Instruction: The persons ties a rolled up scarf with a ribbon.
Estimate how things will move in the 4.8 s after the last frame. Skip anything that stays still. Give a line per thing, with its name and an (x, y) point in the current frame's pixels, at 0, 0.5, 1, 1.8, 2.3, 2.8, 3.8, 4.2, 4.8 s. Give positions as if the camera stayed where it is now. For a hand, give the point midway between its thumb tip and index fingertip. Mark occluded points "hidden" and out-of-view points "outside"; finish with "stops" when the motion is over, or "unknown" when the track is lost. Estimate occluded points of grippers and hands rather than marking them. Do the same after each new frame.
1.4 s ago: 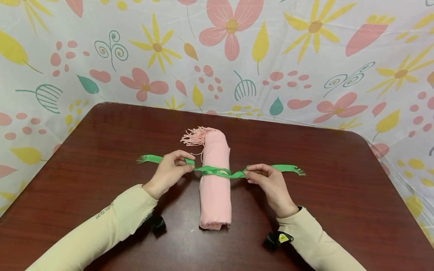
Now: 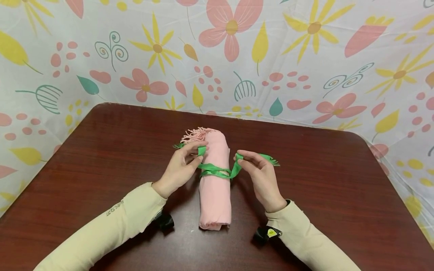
left hand: (212, 150) (218, 150) (222, 149) (225, 150) (229, 152) (230, 153) stops
right hand: (246, 156) (241, 153) (236, 152) (229, 152) (227, 154) (225, 156) (227, 156) (230, 155) (232, 154)

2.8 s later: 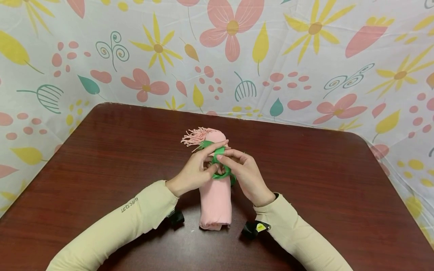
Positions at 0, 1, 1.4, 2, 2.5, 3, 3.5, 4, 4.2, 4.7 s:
left hand: (231, 153) (230, 154) (231, 155) (230, 156) (226, 155) (224, 158) (219, 157) stops
right hand: (225, 156) (228, 156) (231, 155) (233, 154) (235, 154) (233, 155) stops

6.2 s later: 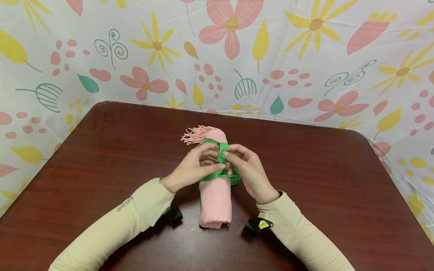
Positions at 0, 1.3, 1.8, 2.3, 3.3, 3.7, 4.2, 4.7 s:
green ribbon: (221, 172) (218, 169) (219, 168) (219, 165) (218, 165) (219, 160) stops
left hand: (231, 158) (225, 155) (218, 147) (216, 150) (208, 144) (202, 146) (200, 154) (199, 157)
right hand: (232, 152) (230, 156) (232, 156) (232, 156) (234, 157) (234, 157) (236, 158) (241, 159)

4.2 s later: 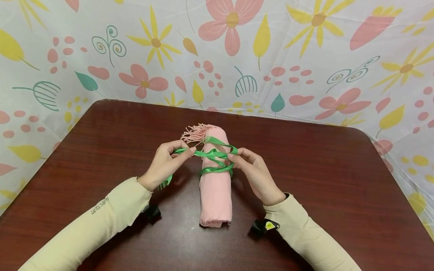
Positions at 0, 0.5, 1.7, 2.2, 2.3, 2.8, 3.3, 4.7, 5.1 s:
green ribbon: (218, 160) (217, 160) (218, 163) (219, 164) (219, 165) (218, 165) stops
left hand: (200, 153) (199, 156) (190, 160) (184, 160) (182, 160) (177, 160) (171, 160) (159, 160) (158, 161)
right hand: (237, 157) (241, 158) (255, 163) (261, 167) (262, 167) (268, 169) (270, 170) (281, 173) (279, 175)

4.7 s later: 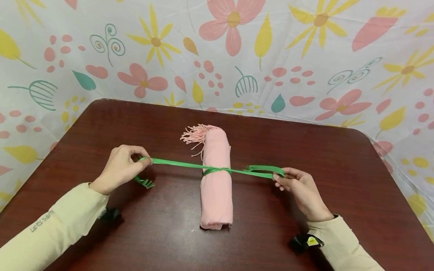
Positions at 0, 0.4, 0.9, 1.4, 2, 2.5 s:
left hand: (158, 161) (158, 162) (162, 163) (165, 164) (167, 164) (170, 159)
right hand: (281, 175) (280, 176) (284, 171) (290, 171) (289, 173) (294, 174)

